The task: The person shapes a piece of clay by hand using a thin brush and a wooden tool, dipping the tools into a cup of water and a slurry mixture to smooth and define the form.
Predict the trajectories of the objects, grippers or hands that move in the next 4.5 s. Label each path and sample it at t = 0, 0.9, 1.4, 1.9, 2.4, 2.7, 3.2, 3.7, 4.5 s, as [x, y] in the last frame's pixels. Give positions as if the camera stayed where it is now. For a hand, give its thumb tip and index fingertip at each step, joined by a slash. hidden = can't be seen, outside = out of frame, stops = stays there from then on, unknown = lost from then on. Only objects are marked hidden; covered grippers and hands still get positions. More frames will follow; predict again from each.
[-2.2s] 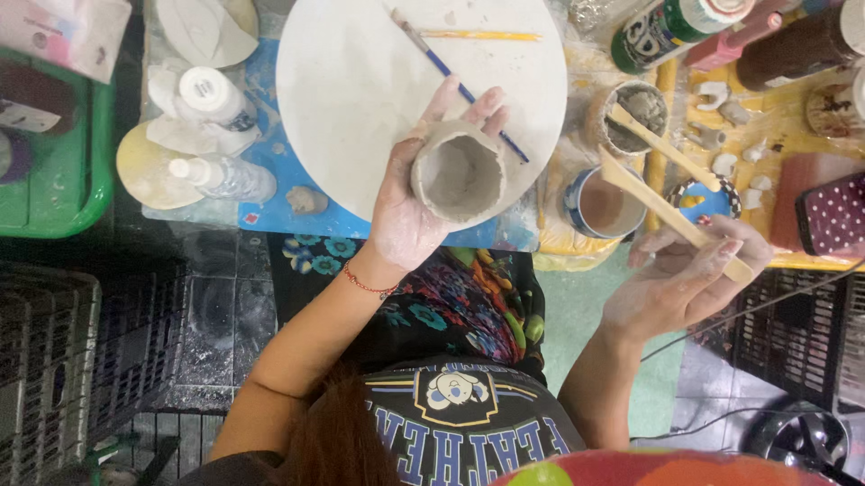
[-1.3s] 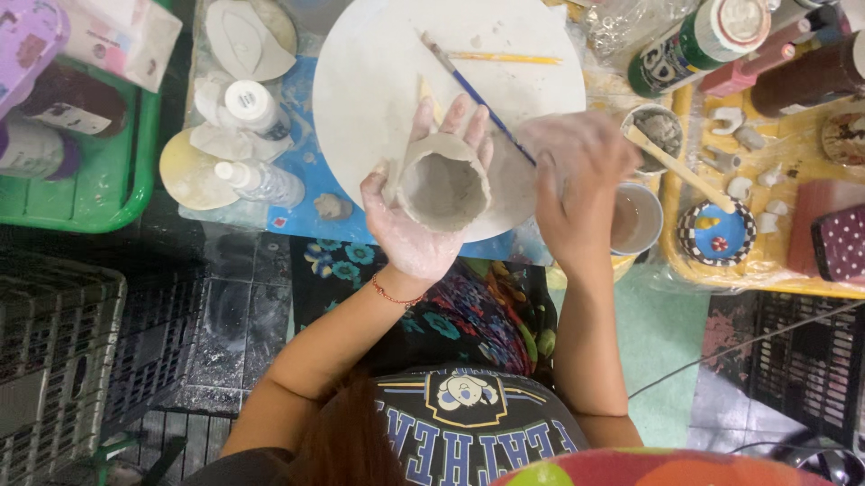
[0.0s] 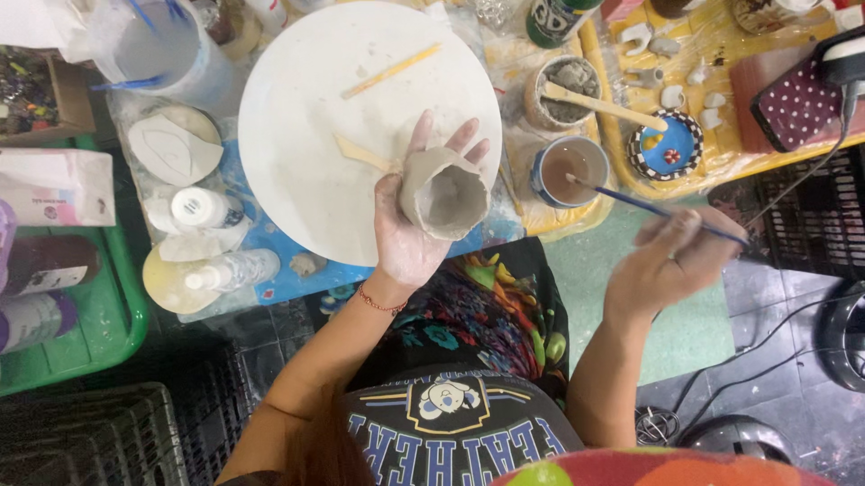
thin blue paintbrush: [657, 209] [584, 283] [544, 268] [515, 257] [513, 247] [526, 255] [536, 247] [503, 269] [527, 233]
left hand: [394, 167]/[431, 109] [410, 173]/[440, 115] [412, 175]/[439, 111] [403, 163]/[430, 101] [396, 162]/[427, 99] [397, 165]/[429, 100] [391, 159]/[441, 109] [391, 160]/[455, 118] [391, 158]/[442, 105]
right hand: [700, 216]/[683, 220] [648, 302]/[640, 277] [556, 288]/[561, 267] [526, 281]/[538, 262] [524, 271]/[534, 252] [545, 278]/[543, 255] [575, 265]/[574, 243] [527, 283]/[521, 267] [553, 252]/[550, 234]

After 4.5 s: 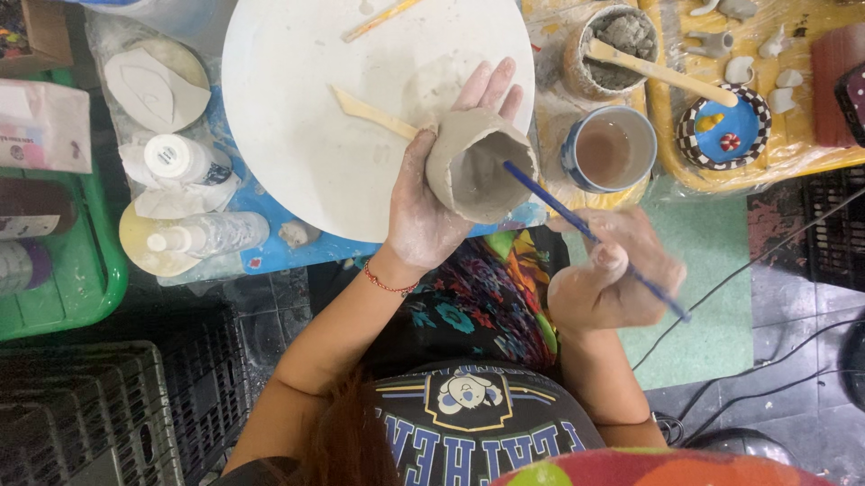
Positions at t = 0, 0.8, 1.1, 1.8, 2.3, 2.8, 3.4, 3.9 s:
gray clay cup: [480, 166] [481, 176] [482, 175] [479, 175] [484, 177] [487, 179] [486, 188] [486, 189]
thin blue paintbrush: [584, 228] [568, 279] [590, 262] [544, 276] [609, 263] [590, 272] [603, 267] [589, 277]
left hand: [426, 124]/[489, 62] [431, 132]/[498, 78] [431, 133]/[498, 79] [425, 131]/[495, 75] [431, 134]/[506, 82] [438, 135]/[510, 85] [437, 145]/[512, 91] [436, 147]/[511, 95]
right hand: [611, 253]/[604, 227] [575, 297]/[578, 269] [602, 285]/[600, 254] [541, 307]/[558, 277] [623, 273]/[607, 247] [580, 286]/[591, 261] [621, 277]/[614, 259] [616, 288]/[590, 270]

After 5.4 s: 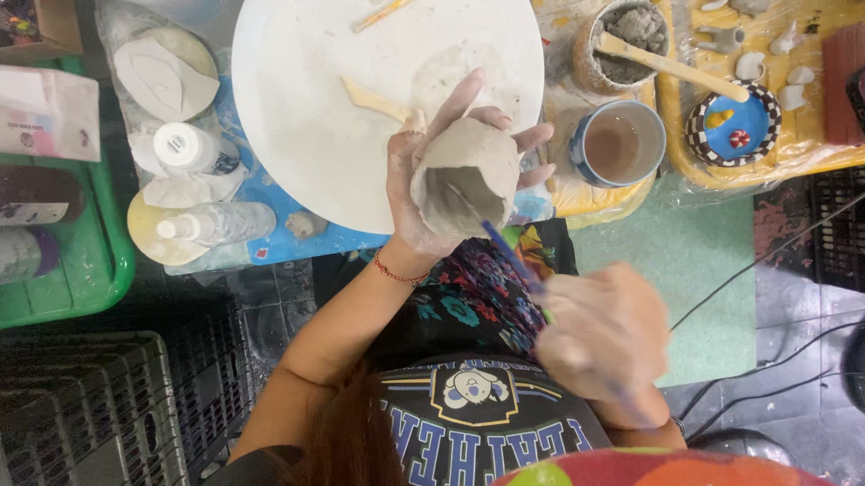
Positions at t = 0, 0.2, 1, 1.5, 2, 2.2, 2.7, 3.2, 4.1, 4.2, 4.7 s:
gray clay cup: [465, 177] [464, 181] [469, 187] [472, 192] [477, 197] [481, 198] [484, 200] [493, 197] [497, 196] [499, 199] [504, 194]
thin blue paintbrush: [547, 300] [524, 337] [522, 321] [516, 322] [552, 349] [554, 320] [571, 338] [567, 312] [563, 322] [588, 343] [639, 350]
left hand: [402, 136]/[477, 83] [411, 137]/[470, 87] [413, 145]/[471, 90] [411, 148]/[474, 100] [419, 152]/[486, 111] [430, 152]/[490, 118] [441, 158]/[494, 128] [450, 162]/[498, 132] [463, 168]/[503, 140] [469, 172]/[506, 140] [475, 164]/[510, 134]
right hand: [556, 314]/[554, 313] [520, 342]/[534, 332] [506, 342]/[531, 331] [505, 341]/[524, 315] [533, 367]/[558, 353] [537, 339]/[556, 322] [568, 334]/[580, 333] [571, 330]/[578, 308] [559, 321]/[574, 314] [600, 352]/[590, 335] [705, 411]/[695, 362]

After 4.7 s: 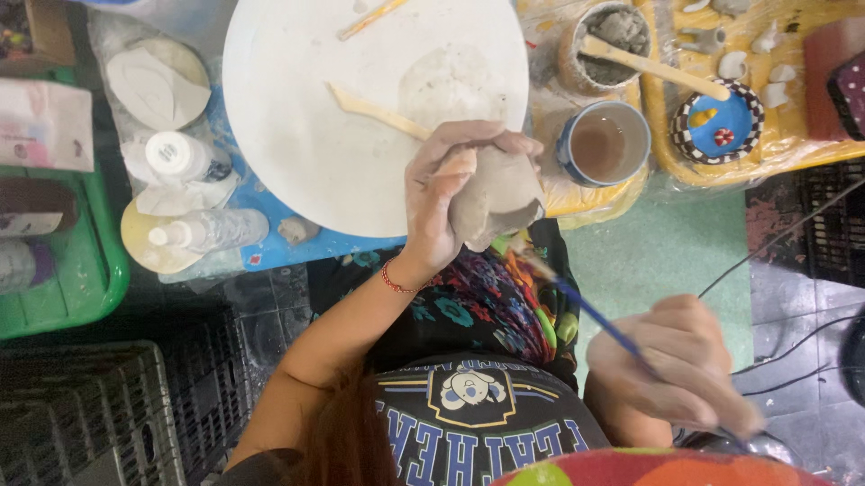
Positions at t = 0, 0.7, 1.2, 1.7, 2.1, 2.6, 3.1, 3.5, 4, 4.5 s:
gray clay cup: [495, 196] [498, 184] [500, 185] [498, 183] [493, 184] [485, 186] [485, 185] [492, 183] stops
thin blue paintbrush: [632, 348] [706, 271] [576, 301] [608, 329] [613, 328] [576, 286] [593, 295] [593, 313] [609, 329] [565, 277]
left hand: [466, 166]/[499, 137] [467, 151]/[492, 124] [470, 157]/[494, 133] [462, 158]/[490, 130] [459, 160]/[487, 132] [451, 158]/[479, 128] [449, 157]/[479, 128] [459, 154]/[486, 129] stops
right hand: [699, 408]/[688, 359] [760, 302]/[740, 281] [576, 311]/[590, 299] [639, 336]/[616, 306] [659, 347]/[629, 313] [599, 306]/[571, 278] [606, 315]/[593, 281] [593, 324]/[611, 300] [626, 363]/[634, 329] [575, 294]/[569, 277]

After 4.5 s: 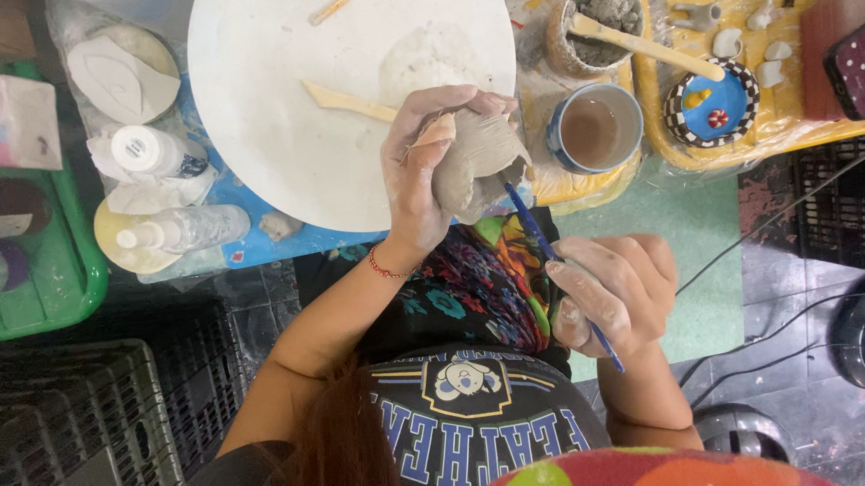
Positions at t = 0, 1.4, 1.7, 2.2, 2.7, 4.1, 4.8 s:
gray clay cup: [480, 162] [480, 165] [479, 167] [464, 173] [466, 175] [475, 173] [468, 197]
thin blue paintbrush: [557, 263] [562, 298] [553, 276] [563, 333] [578, 318] [593, 296] [655, 182]
left hand: [444, 138]/[472, 108] [453, 140]/[475, 106] [447, 138]/[472, 108] [414, 147]/[452, 115] [421, 153]/[453, 121] [438, 149]/[467, 127] [396, 141]/[480, 86]
right hand: [567, 280]/[561, 264] [573, 312]/[579, 298] [561, 289]/[564, 271] [584, 369]/[578, 331] [620, 346]/[613, 314] [655, 337]/[601, 292] [549, 248]/[617, 177]

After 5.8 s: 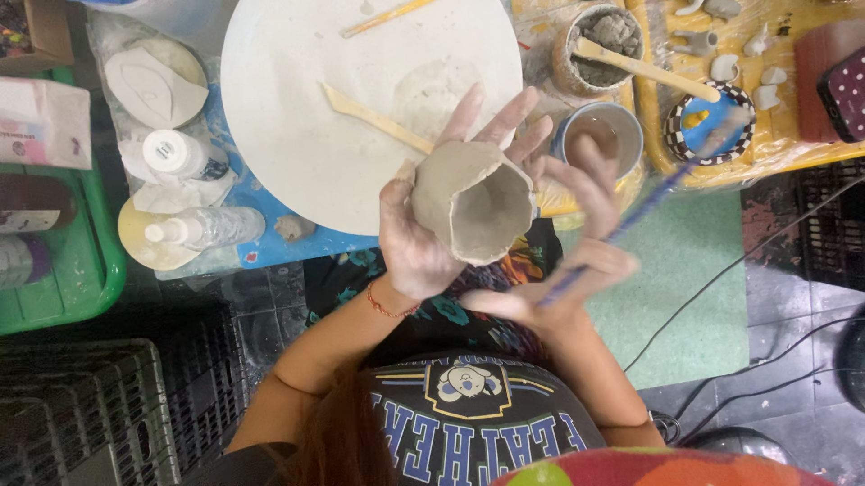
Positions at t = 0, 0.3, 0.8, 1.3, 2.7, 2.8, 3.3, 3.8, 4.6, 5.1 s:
gray clay cup: [473, 201] [474, 185] [482, 187] [476, 180] [482, 183] stops
thin blue paintbrush: [642, 209] [694, 221] [657, 201] [697, 317] [585, 323] [567, 296] [585, 315] [554, 303] [579, 317] [574, 307]
left hand: [394, 171]/[474, 89] [435, 163]/[499, 101] [448, 155]/[498, 126] [452, 162]/[487, 132] [458, 168]/[491, 138] [460, 169]/[493, 138] stops
right hand: [463, 292]/[551, 195] [744, 281]/[687, 224] [711, 223]/[659, 214] [724, 346]/[759, 329] [567, 307]/[572, 306] [558, 306]/[570, 295] [582, 326]/[577, 300] [558, 306]/[565, 293] [583, 319]/[580, 296] [596, 323]/[582, 301]

